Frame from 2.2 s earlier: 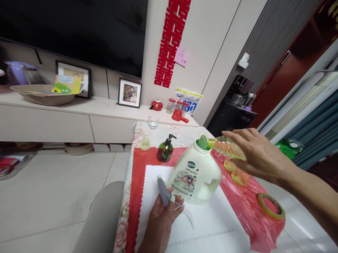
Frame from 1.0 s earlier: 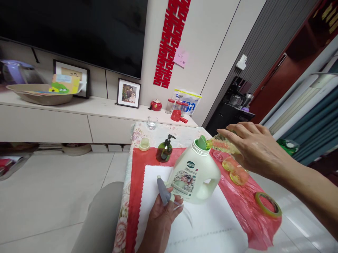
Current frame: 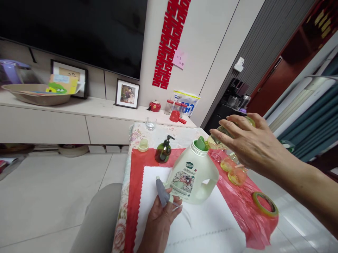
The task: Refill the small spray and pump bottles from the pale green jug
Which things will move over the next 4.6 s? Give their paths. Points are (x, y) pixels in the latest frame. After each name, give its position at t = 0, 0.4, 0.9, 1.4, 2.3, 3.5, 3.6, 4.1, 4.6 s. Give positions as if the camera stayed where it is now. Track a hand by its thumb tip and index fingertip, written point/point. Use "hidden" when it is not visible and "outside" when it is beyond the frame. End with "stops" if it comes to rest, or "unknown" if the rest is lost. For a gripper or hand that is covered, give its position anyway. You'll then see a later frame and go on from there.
ribbed yellow spray bottle body: (226, 133) (227, 130) (227, 131) (240, 203) (198, 227) (188, 238) (188, 237) (186, 233) (183, 233)
gray spray head with pale green trigger: (163, 193) (163, 192) (162, 193) (149, 184) (173, 193) (176, 192) (178, 190) (182, 190) (173, 195)
left hand: (172, 199)/(170, 190) (171, 200)/(170, 190) (171, 199)/(169, 191) (161, 191)/(159, 180) (183, 208)/(184, 194) (190, 210)/(183, 192) (189, 209)/(181, 193) (190, 209)/(185, 193) (183, 208)/(182, 198)
right hand: (230, 140)/(214, 133) (227, 137)/(213, 133) (230, 138)/(214, 134) (235, 209)/(230, 175) (191, 240)/(196, 201) outside/(186, 206) (183, 252)/(187, 206) (181, 249)/(186, 203) (179, 249)/(183, 202)

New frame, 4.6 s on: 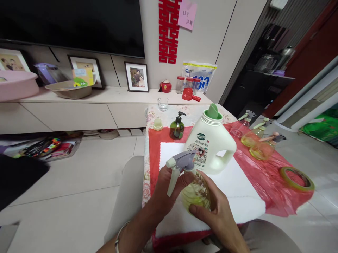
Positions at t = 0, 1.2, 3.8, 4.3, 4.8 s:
ribbed yellow spray bottle body: (195, 193) (189, 186) hidden (172, 116) (171, 118)
gray spray head with pale green trigger: (183, 162) (180, 160) hidden (175, 105) (175, 103)
round yellow spray bottle body: (262, 150) (262, 150) (262, 150) (268, 152) (276, 154)
gray spray head with pink trigger: (277, 138) (277, 138) (277, 138) (287, 140) (299, 142)
left hand: (193, 173)/(193, 165) (190, 180)/(182, 165) unknown
right hand: (191, 203)/(195, 170) (183, 197)/(192, 170) (269, 153)/(279, 153) unknown

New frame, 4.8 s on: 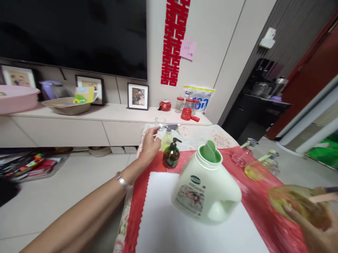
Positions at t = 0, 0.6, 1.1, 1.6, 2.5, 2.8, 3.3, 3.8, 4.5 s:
round yellow spray bottle body: (297, 206) outside outside outside (258, 171) (253, 169) (251, 166) (250, 164) (249, 162)
gray spray head with pink trigger: (327, 195) outside outside (150, 186) (157, 200) stops
left hand: (161, 141)/(162, 130) outside outside (161, 197)/(157, 189) (164, 212)/(165, 200) (165, 212)/(165, 200) (165, 213)/(166, 200) (164, 215)/(164, 201) (163, 215)/(164, 199)
right hand: (295, 216)/(306, 205) outside outside/(205, 252) unknown

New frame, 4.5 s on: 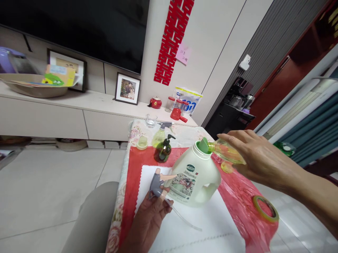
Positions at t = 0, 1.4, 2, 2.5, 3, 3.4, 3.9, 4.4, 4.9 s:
round yellow spray bottle body: (229, 153) (226, 149) (228, 143) (230, 139) (230, 180) (230, 219) (208, 229) (196, 231) (193, 237)
gray spray head with pink trigger: (157, 184) (157, 185) (157, 185) (157, 185) (156, 184) (137, 174) (150, 178) (170, 194) (168, 190)
left hand: (163, 195)/(159, 185) (163, 196)/(160, 188) (162, 195)/(160, 187) (164, 197)/(160, 188) (162, 196)/(160, 189) (146, 182)/(143, 180) (162, 191)/(156, 184) (179, 209)/(176, 198) (177, 203)/(173, 194)
right hand: (238, 156)/(219, 137) (240, 153)/(218, 138) (238, 146)/(218, 138) (230, 147)/(217, 139) unknown

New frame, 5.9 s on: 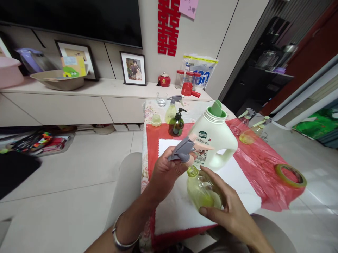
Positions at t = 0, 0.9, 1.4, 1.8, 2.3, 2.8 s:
round yellow spray bottle body: (204, 191) (201, 190) (197, 190) (196, 190) (195, 189) (192, 189)
gray spray head with pink trigger: (184, 150) (188, 155) (189, 152) (187, 154) (186, 156) (185, 159)
left hand: (191, 162)/(188, 152) (193, 167)/(193, 160) (194, 164)/(194, 162) (192, 163)/(194, 154) (195, 167)/(191, 154) (187, 162)/(192, 160)
right hand: (201, 205)/(200, 167) (198, 203)/(199, 166) (194, 203)/(195, 165) (192, 200)/(194, 163) (191, 201)/(196, 165) (190, 201)/(193, 165)

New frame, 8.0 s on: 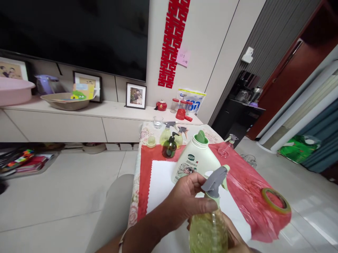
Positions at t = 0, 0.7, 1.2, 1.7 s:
textured yellow spray bottle body: (208, 232) (213, 223) (246, 186) (228, 149)
gray spray head with green trigger: (215, 182) (172, 150) (158, 169) (164, 178)
left hand: (223, 211)/(213, 190) (186, 158)/(181, 149) (165, 174)/(164, 167) (169, 185)/(170, 176)
right hand: outside/(197, 206) (225, 249)/(205, 196) (246, 198)/(245, 168) (227, 158)/(225, 135)

